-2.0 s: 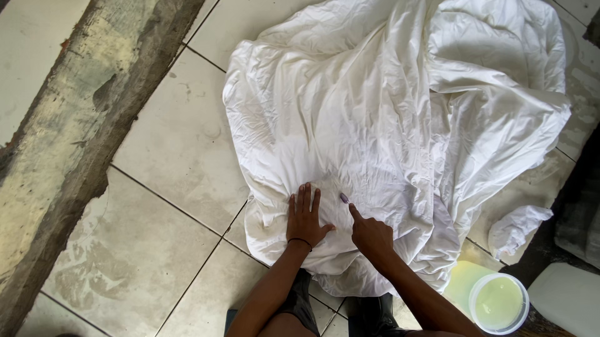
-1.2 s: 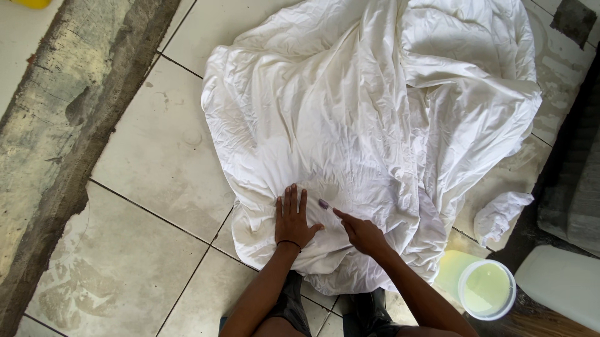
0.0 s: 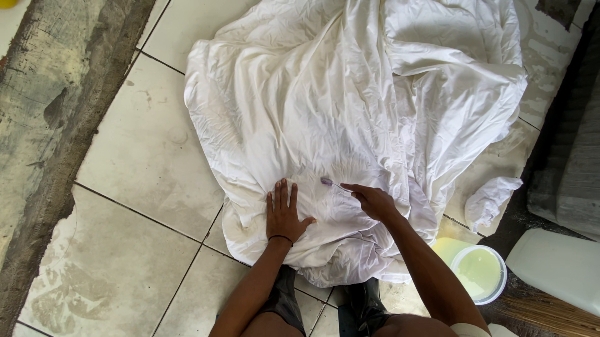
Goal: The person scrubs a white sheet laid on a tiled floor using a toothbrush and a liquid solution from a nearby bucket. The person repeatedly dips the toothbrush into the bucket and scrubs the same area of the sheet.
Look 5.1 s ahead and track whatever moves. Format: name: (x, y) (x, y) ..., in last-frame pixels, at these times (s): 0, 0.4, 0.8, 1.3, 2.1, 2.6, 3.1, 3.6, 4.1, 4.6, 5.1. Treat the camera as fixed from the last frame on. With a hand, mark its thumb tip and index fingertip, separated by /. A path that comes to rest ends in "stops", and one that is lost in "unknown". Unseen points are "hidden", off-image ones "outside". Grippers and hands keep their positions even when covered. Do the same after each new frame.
purple-headed toothbrush: (342, 186) (339, 190) (339, 192) (343, 186) (340, 194) (335, 204) (342, 193) (337, 200) (343, 193) stops
right hand: (353, 196)/(341, 188) (353, 197)/(340, 191) (352, 195)/(341, 192) (354, 189)/(347, 188) (346, 200)/(339, 196) (342, 207)/(336, 203) (348, 198)/(342, 193) (345, 205)/(339, 200) (350, 201)/(343, 194) (347, 202)/(341, 195) (345, 205)/(341, 199)

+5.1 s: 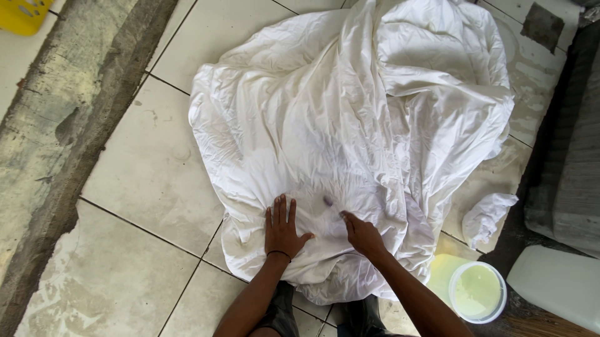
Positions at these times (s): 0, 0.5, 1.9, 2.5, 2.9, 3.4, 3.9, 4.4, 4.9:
purple-headed toothbrush: (339, 212) (331, 226) (336, 212) (337, 214) (336, 214) (334, 213) (335, 213) (335, 215) (335, 227)
right hand: (343, 220)/(339, 214) (337, 228)/(333, 227) (342, 217)/(339, 220) (341, 219)/(342, 225) (338, 222)/(342, 222) (337, 221)/(340, 222) (336, 220)/(340, 223) (336, 222)/(340, 225) (336, 232)/(341, 237)

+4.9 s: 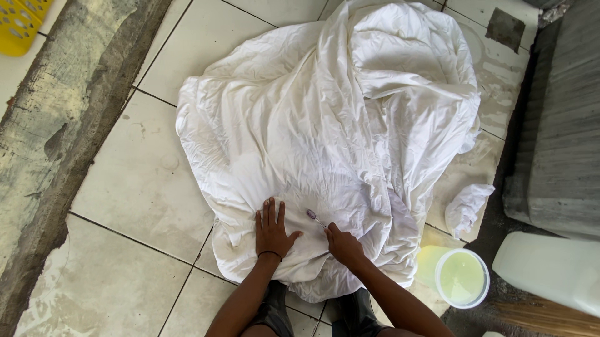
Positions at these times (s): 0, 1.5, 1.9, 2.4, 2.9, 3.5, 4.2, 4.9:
purple-headed toothbrush: (322, 225) (372, 236) (366, 223) (353, 230) (358, 231) (378, 220) (362, 236) (386, 210)
left hand: (302, 232)/(282, 202) (199, 225)/(195, 224) (241, 226)/(238, 223) (254, 234)/(247, 216) (279, 225)/(282, 220) (285, 201)/(274, 213) (266, 213)/(255, 223) (269, 200)/(259, 190)
right hand: (324, 229)/(329, 235) (374, 251)/(374, 250) (370, 237)/(370, 237) (362, 243)/(364, 246) (362, 246)/(363, 249) (378, 231)/(375, 233) (365, 249)/(366, 253) (382, 223)/(384, 232)

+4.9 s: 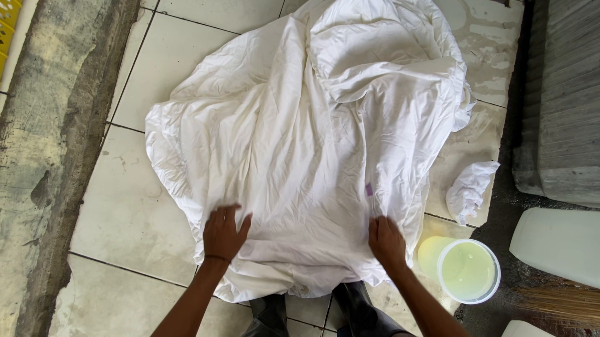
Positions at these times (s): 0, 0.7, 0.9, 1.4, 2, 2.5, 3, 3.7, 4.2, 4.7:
purple-headed toothbrush: (375, 206) (356, 191) (353, 195) (364, 212) (377, 226) (341, 231) (362, 226) (359, 227) (373, 239) (444, 279)
left hand: (250, 216)/(239, 207) (257, 197)/(232, 181) (268, 211)/(251, 187) (261, 229)/(240, 217) (260, 228)/(224, 199) (291, 229)/(279, 199) (295, 242)/(257, 201) (305, 232)/(274, 198) (317, 227)/(297, 203) (401, 273)/(399, 257)
right hand: (372, 221)/(376, 230) (353, 211)/(365, 211) (359, 213)/(364, 214) (367, 231)/(374, 235) (377, 244)/(382, 249) (344, 246)/(353, 253) (360, 243)/(367, 255) (360, 237)/(365, 253) (378, 260)/(377, 245) (441, 301)/(441, 283)

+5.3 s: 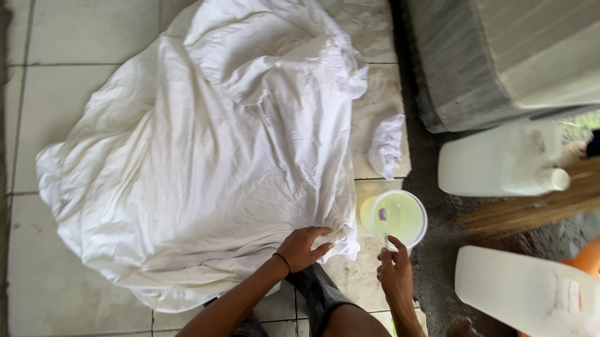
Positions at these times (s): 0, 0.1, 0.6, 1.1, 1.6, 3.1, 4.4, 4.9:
purple-headed toothbrush: (385, 235) (386, 232) (270, 219) (282, 214) (269, 210) (249, 218) (299, 208) (370, 231)
left hand: (331, 245)/(331, 232) (309, 236)/(309, 223) (245, 239)/(222, 226) (239, 243)/(212, 228) (242, 242)/(214, 227) (243, 240)/(215, 226) (245, 242)/(216, 227) (319, 251)/(320, 241)
right hand: (386, 249)/(388, 238) (384, 249)/(389, 237) (280, 232)/(275, 220) (295, 223)/(287, 214) (283, 221)/(274, 212) (262, 223)/(254, 217) (307, 227)/(305, 211) (371, 255)/(375, 235)

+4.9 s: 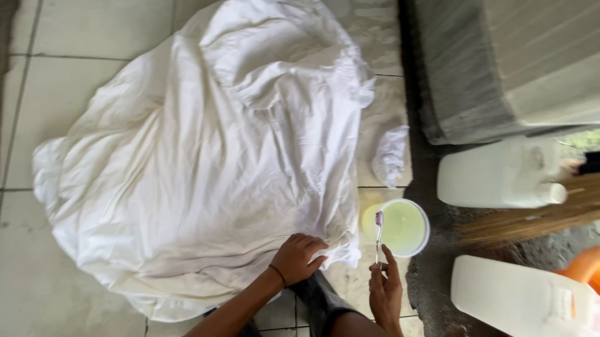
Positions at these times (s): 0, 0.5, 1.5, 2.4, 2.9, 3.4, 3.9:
purple-headed toothbrush: (378, 242) (395, 245) (298, 202) (291, 200) (276, 200) (268, 199) (269, 199)
left hand: (324, 257)/(326, 247) (330, 259)/(333, 251) (264, 247)/(264, 240) stops
right hand: (377, 266)/(382, 246) (395, 266)/(399, 252) (310, 219)/(306, 206) (304, 219)/(298, 206) (288, 211)/(282, 201) (282, 210)/(274, 200) (281, 210)/(274, 199)

